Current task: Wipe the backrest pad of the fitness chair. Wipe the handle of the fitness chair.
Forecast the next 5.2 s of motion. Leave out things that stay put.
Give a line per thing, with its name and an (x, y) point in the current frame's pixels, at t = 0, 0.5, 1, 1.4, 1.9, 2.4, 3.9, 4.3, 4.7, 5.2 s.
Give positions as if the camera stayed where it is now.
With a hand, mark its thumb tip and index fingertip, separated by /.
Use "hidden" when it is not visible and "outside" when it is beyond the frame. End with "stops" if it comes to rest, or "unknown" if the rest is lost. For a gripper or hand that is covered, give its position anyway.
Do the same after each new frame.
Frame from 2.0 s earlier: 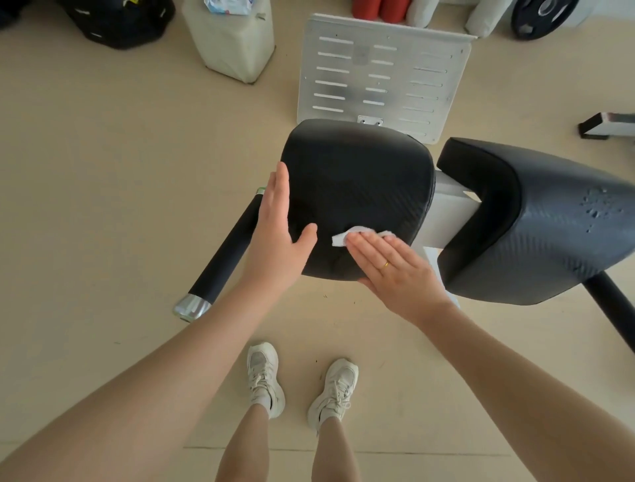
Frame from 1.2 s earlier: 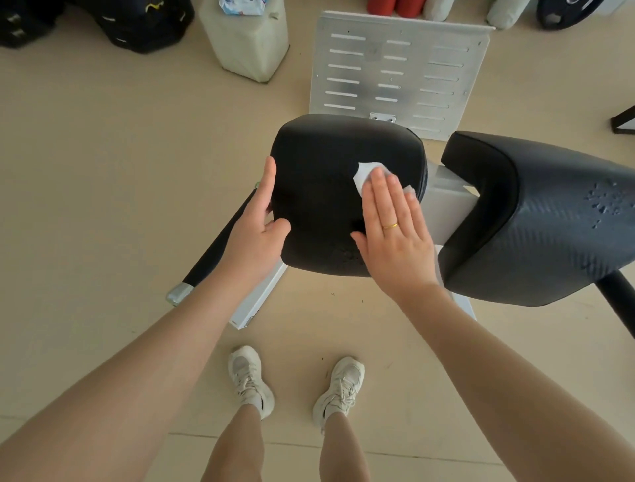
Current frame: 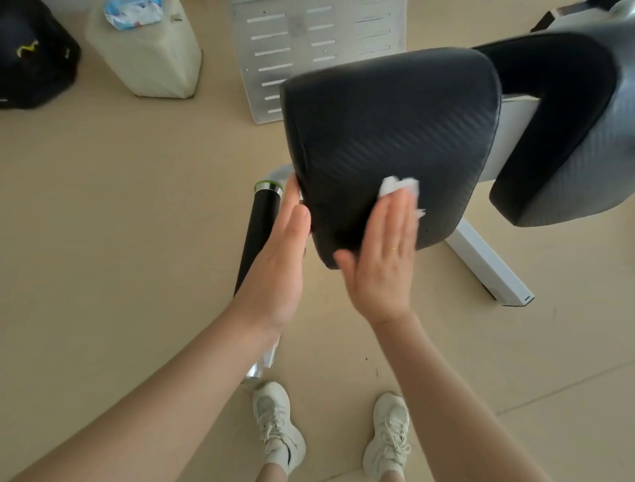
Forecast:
white wet wipe: (400, 192) (445, 195) (448, 205) (358, 237) (433, 221) (411, 254) hidden hidden hidden hidden
left hand: (309, 196)/(314, 153) (344, 238)/(301, 182) (336, 246)/(307, 205) (318, 242)/(309, 204) (311, 246)/(306, 209) (329, 251)/(316, 220) (243, 80)/(266, 75) (270, 62)/(277, 79) (311, 61)/(289, 75) (311, 68)/(286, 80)
right hand: (341, 231)/(388, 185) (414, 228)/(436, 190) (414, 236)/(440, 202) (340, 266)/(358, 237) (399, 249)/(426, 224) (411, 264)/(414, 239) (258, 100)/(280, 121) (260, 87)/(283, 116) (271, 85)/(288, 115) (307, 87)/(315, 99)

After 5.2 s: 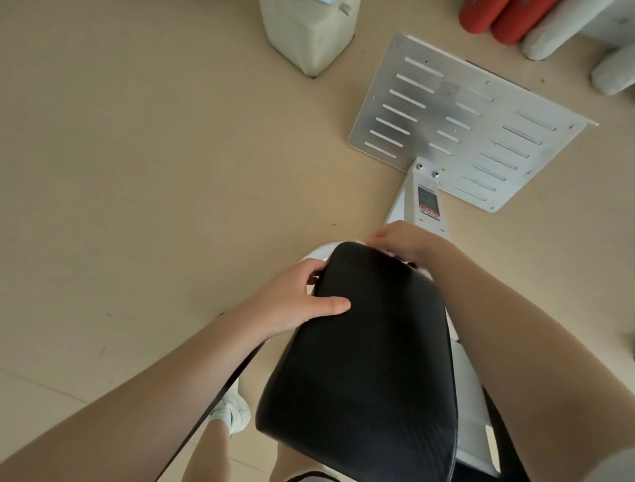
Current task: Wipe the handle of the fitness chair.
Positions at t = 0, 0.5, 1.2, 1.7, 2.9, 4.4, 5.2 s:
white wet wipe: hidden (390, 249) (465, 358) (473, 419) (380, 467) (219, 361) (212, 363)
left hand: (350, 297)/(337, 260) (360, 299)/(349, 242) (351, 309)/(339, 267) (284, 431)/(295, 366) (256, 446)/(266, 386) (147, 443)/(178, 415) (140, 417)/(167, 404)
right hand: (367, 244)/(367, 255) (406, 256)/(401, 263) (452, 362)/(439, 368) (457, 441)/(456, 405) (384, 468)/(387, 446) (228, 387)/(228, 360) (224, 378)/(222, 353)

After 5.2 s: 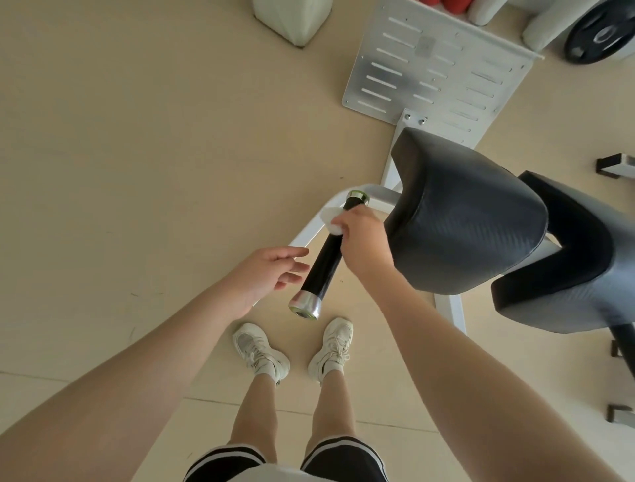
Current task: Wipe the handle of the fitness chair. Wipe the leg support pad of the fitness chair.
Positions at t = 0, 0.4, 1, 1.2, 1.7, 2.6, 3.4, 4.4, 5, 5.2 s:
white wet wipe: (332, 220) (366, 241) (346, 240) (327, 199) (302, 309) outside (570, 163) (550, 179) (558, 176) (590, 185)
left hand: (292, 259)/(311, 248) (305, 255)/(320, 244) (298, 252)/(311, 243) (281, 251)/(294, 239) (288, 261)/(300, 250) outside (575, 182)/(542, 174) (552, 188)/(544, 188) (567, 201)/(543, 185) (570, 199)/(544, 184)
right hand: (349, 225)/(337, 214) (370, 254)/(360, 242) (360, 242)/(344, 237) (345, 204)/(335, 194) (324, 282)/(294, 294) outside (591, 166)/(572, 150) (567, 188)/(542, 181) (573, 189)/(541, 176) (594, 191)/(573, 195)

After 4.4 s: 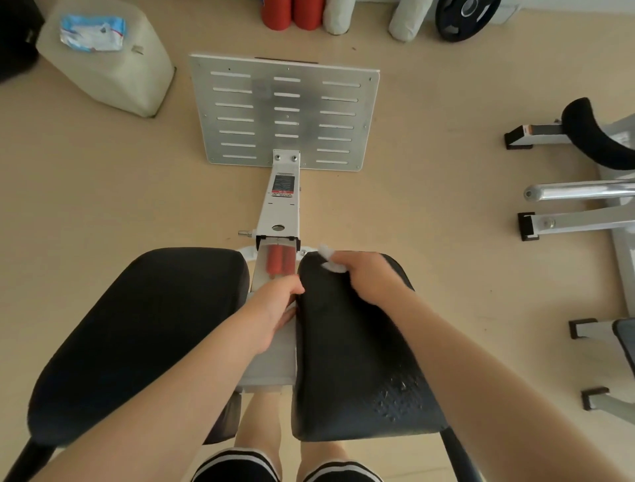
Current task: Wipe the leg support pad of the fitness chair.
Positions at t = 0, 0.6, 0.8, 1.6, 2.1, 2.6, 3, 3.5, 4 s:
white wet wipe: (331, 259) (333, 258) (380, 253) (379, 264) (384, 266) (362, 271) (312, 288) (367, 286) (395, 304)
left hand: (303, 292)/(313, 281) (315, 309)/(310, 280) (316, 308)/(309, 278) (307, 300)/(311, 285) (306, 321)/(305, 285) (307, 330)/(316, 299) (296, 318)/(324, 312) (287, 341)/(305, 316) (292, 339)/(310, 320)
right hand: (347, 268)/(327, 261) (347, 273)/(320, 259) (378, 264)/(371, 264) (361, 285)/(368, 296) (364, 295)/(367, 275) (345, 302)/(349, 286) (281, 331)/(294, 290) (348, 310)/(354, 298) (394, 327)/(394, 323)

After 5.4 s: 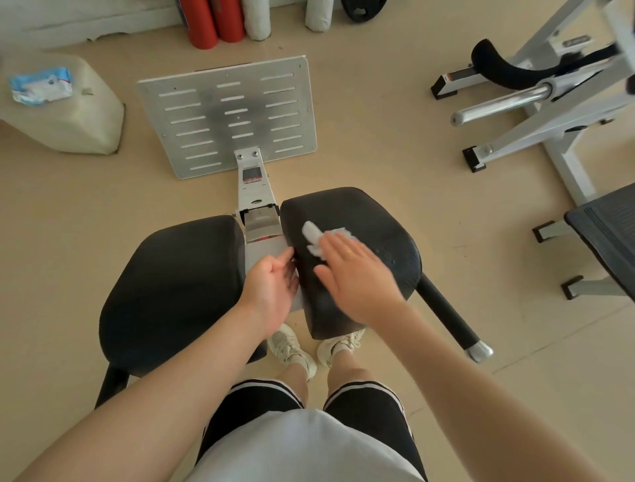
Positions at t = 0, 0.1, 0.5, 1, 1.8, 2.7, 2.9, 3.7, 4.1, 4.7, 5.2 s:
white wet wipe: (324, 240) (355, 230) (307, 253) (398, 230) (385, 257) (321, 277) (384, 266) (406, 262) (324, 295) (336, 298) (384, 295)
left hand: (283, 260)/(298, 245) (284, 259)/(297, 245) (286, 260)/(308, 248) (295, 262)/(302, 243) (307, 288)/(316, 265) (304, 288)/(334, 279) (299, 291)/(308, 267) (296, 311)/(306, 286) (311, 317)/(324, 296) (311, 317)/(314, 294) (313, 311)/(303, 288)
right hand: (315, 261)/(318, 230) (347, 247)/(351, 232) (289, 294)/(296, 269) (390, 262)/(405, 226) (361, 297)/(382, 254) (305, 323)/(315, 279) (360, 303)/(384, 263) (382, 290)/(409, 258) (307, 339)/(322, 292) (313, 328)/(331, 288) (357, 315)/(378, 276)

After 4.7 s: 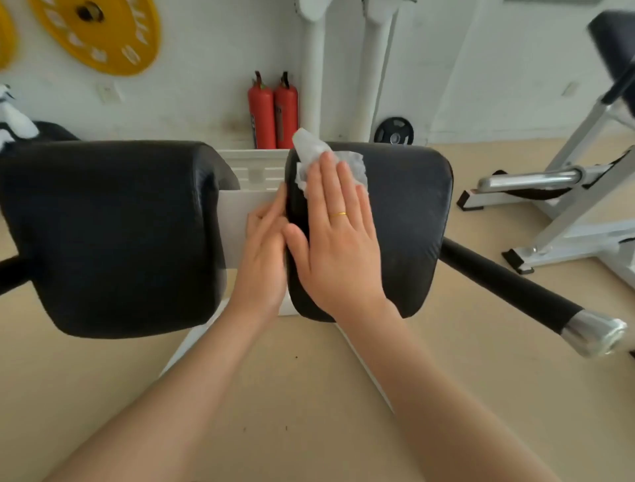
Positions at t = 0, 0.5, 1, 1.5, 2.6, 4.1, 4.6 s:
white wet wipe: (327, 164) (398, 169) (433, 173) (431, 179) (356, 218) (285, 275) (395, 289)
left hand: (289, 200)/(299, 175) (296, 213)/(287, 169) (297, 210)/(287, 166) (285, 208)/(291, 180) (268, 256)/(289, 223) (266, 287)/(288, 256) (299, 312)/(290, 263)
right hand: (288, 212)/(322, 160) (357, 203)/(388, 151) (403, 206)/(438, 159) (391, 220)/(427, 168) (326, 274)/(347, 218) (290, 315)/(274, 286) (432, 313)/(420, 283)

